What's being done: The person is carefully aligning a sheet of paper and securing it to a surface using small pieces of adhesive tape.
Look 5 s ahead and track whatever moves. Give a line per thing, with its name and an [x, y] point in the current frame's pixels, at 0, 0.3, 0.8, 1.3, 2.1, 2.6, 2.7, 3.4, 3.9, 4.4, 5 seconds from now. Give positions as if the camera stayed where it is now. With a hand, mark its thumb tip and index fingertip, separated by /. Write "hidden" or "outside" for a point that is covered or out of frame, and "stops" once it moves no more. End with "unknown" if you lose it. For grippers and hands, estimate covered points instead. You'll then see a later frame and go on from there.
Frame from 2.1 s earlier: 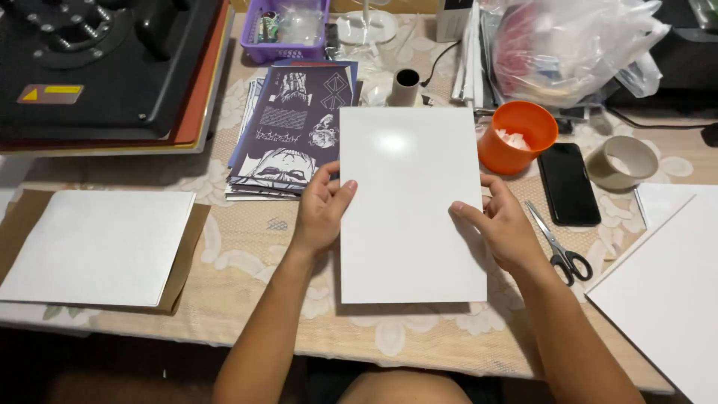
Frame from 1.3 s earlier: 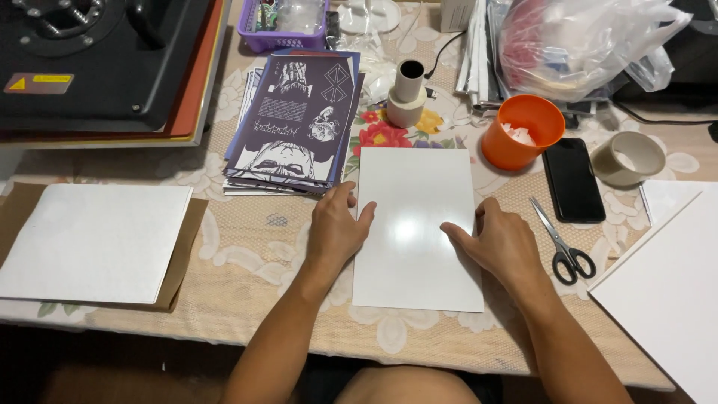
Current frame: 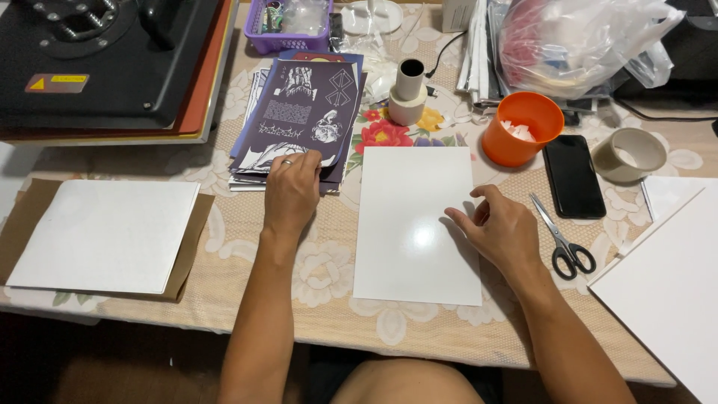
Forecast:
dark printed transfer sheet with white back: [297, 114] [310, 126] hidden [488, 182] [416, 226] [419, 222] [418, 221] [423, 194] [426, 201] [433, 221] [415, 223]
left hand: [316, 169]/[318, 167] [330, 167]/[319, 160] [430, 178]/[433, 95] [382, 166]/[388, 90] [376, 171]/[366, 148] [364, 168]/[360, 148] [364, 169]/[360, 151] [370, 127]/[377, 126] [369, 131]/[363, 98] [382, 150]/[374, 102] [370, 149]/[366, 135]
right hand: [452, 212]/[475, 197] [448, 213]/[467, 197] [431, 233]/[480, 178] [569, 238]/[566, 213] [463, 245]/[484, 211] [457, 189]/[483, 164] [462, 183]/[476, 167] [491, 146]/[496, 144] [502, 150]/[506, 142] [516, 151]/[529, 124] [462, 158]/[471, 139]

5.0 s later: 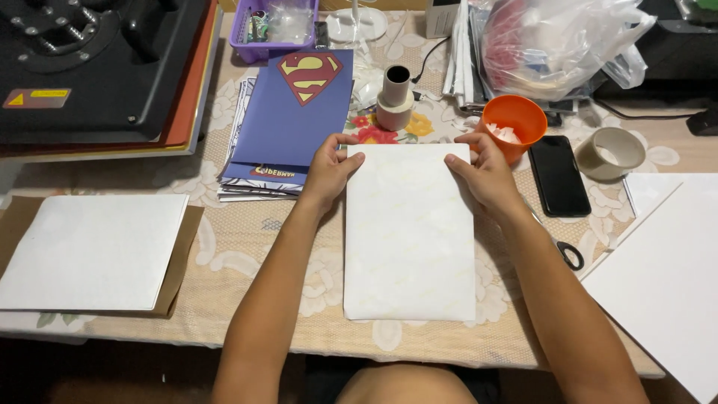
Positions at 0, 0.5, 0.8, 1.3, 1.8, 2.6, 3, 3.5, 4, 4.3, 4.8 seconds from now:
dark printed transfer sheet with white back: [408, 228] [411, 239] [411, 239] [414, 248] stops
small piece of tape: hidden hidden hidden hidden hidden hidden hidden [513, 113] [430, 178] [426, 200] [428, 205]
left hand: [361, 156]/[357, 142] [365, 171]/[363, 155] [364, 171]/[361, 155] [367, 174]/[366, 157] [368, 178]/[361, 158] [371, 179]/[361, 158] [371, 178]/[363, 161] [371, 179]/[360, 166] [416, 183]/[418, 171] [412, 192]/[418, 195] [415, 209]/[421, 208]
right hand: [451, 162]/[460, 143] [452, 172]/[461, 155] [455, 172]/[464, 155] [530, 116]/[522, 111] [501, 138]/[501, 131] [511, 137]/[507, 125] [519, 128]/[514, 121] [519, 115]/[519, 110] [436, 187]/[432, 176] [433, 204]/[428, 193] [439, 200]/[436, 195]

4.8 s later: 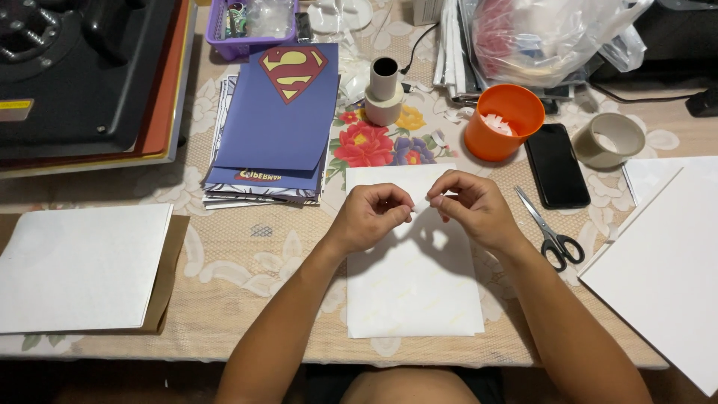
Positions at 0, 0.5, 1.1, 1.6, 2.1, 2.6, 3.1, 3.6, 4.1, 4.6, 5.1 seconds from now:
small piece of tape: [421, 205] [420, 206] [417, 205] [419, 190] [414, 184] [424, 196] [434, 178] [478, 147] [469, 154] [478, 160] [475, 159]
left hand: [407, 210]/[413, 209] [408, 210]/[414, 210] [409, 208]/[413, 209] [414, 204]/[415, 205] [404, 199]/[403, 201] [418, 118]/[417, 119] [393, 163]/[387, 155] [380, 218]/[372, 168] [382, 202]/[378, 156] [377, 178]/[368, 148] [362, 158]/[359, 142]
right hand: [432, 200]/[429, 195] [431, 199]/[429, 193] [424, 203]/[428, 192] [412, 213]/[419, 199] [430, 191]/[429, 190] [431, 194]/[436, 190] [436, 190]/[447, 173] [486, 146]/[470, 161] [478, 154]/[469, 143] [480, 158]/[487, 142] [484, 152]/[496, 131]

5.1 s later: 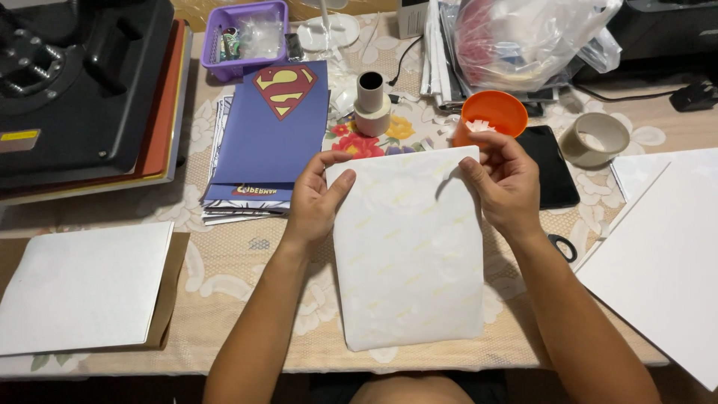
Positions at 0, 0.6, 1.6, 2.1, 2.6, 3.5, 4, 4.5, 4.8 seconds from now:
small piece of tape: [458, 165] [462, 160] [460, 102] [404, 120] [376, 144] [370, 158] [371, 163] [370, 160] hidden
left hand: [348, 169]/[345, 154] [352, 169]/[347, 157] [361, 169]/[361, 167] [357, 172]/[360, 162] [360, 172]/[358, 167] [362, 182]/[362, 167] [365, 185]/[366, 170] [362, 170]/[359, 164] [360, 173]/[352, 169]
right hand: [465, 158]/[475, 137] [472, 157]/[476, 145] [470, 100]/[468, 89] [423, 114]/[409, 104] [389, 134]/[369, 125] [383, 148]/[356, 141] [380, 154]/[355, 136] [380, 174]/[359, 140] [375, 177]/[356, 139]

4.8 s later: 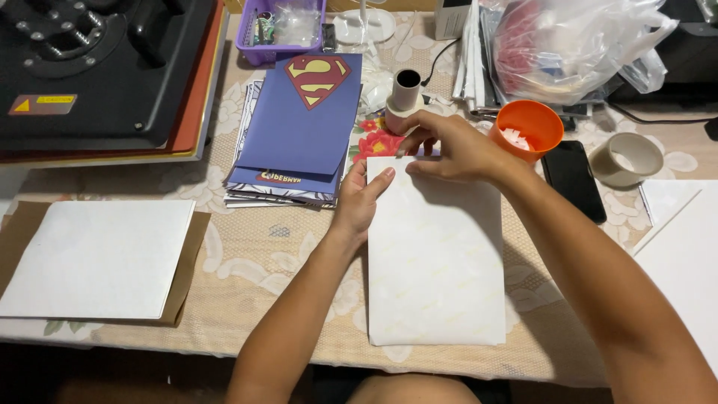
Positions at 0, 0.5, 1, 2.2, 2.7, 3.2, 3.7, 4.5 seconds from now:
left hand: [393, 169]/[384, 164] [396, 172]/[388, 159] [389, 167]/[380, 154] [378, 154]/[367, 149] [400, 178]/[391, 173] [394, 179]/[394, 175] [395, 179]/[394, 174] [452, 199]/[452, 189]
right hand: [410, 174]/[396, 134] [413, 184]/[394, 158] [431, 181]/[413, 156] [477, 256]/[486, 205] [531, 218]/[535, 206] [522, 147]/[516, 139] [518, 139]/[516, 129] [466, 184]/[471, 164]

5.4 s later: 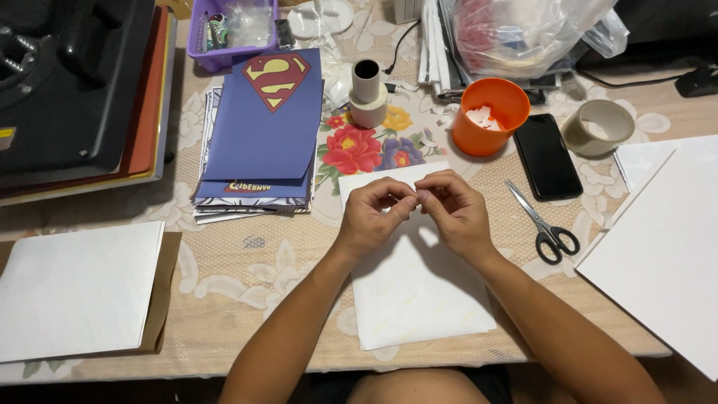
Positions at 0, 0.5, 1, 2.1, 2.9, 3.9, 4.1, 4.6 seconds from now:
small piece of tape: [416, 192] [413, 185] [416, 187] [425, 183] [443, 176] [484, 135] stops
left hand: [414, 198]/[415, 196] [414, 200]/[414, 195] [418, 205]/[417, 199] [404, 198]/[404, 197] [408, 109]/[409, 109] [412, 221]/[403, 168] [413, 215]/[409, 166] [417, 197]/[411, 161]
right hand: [423, 193]/[418, 184] [421, 194]/[420, 186] [420, 199]/[422, 195] [441, 179]/[440, 174] [454, 169]/[448, 174] [493, 134]/[467, 148] [492, 126]/[463, 145] [496, 128]/[467, 148]

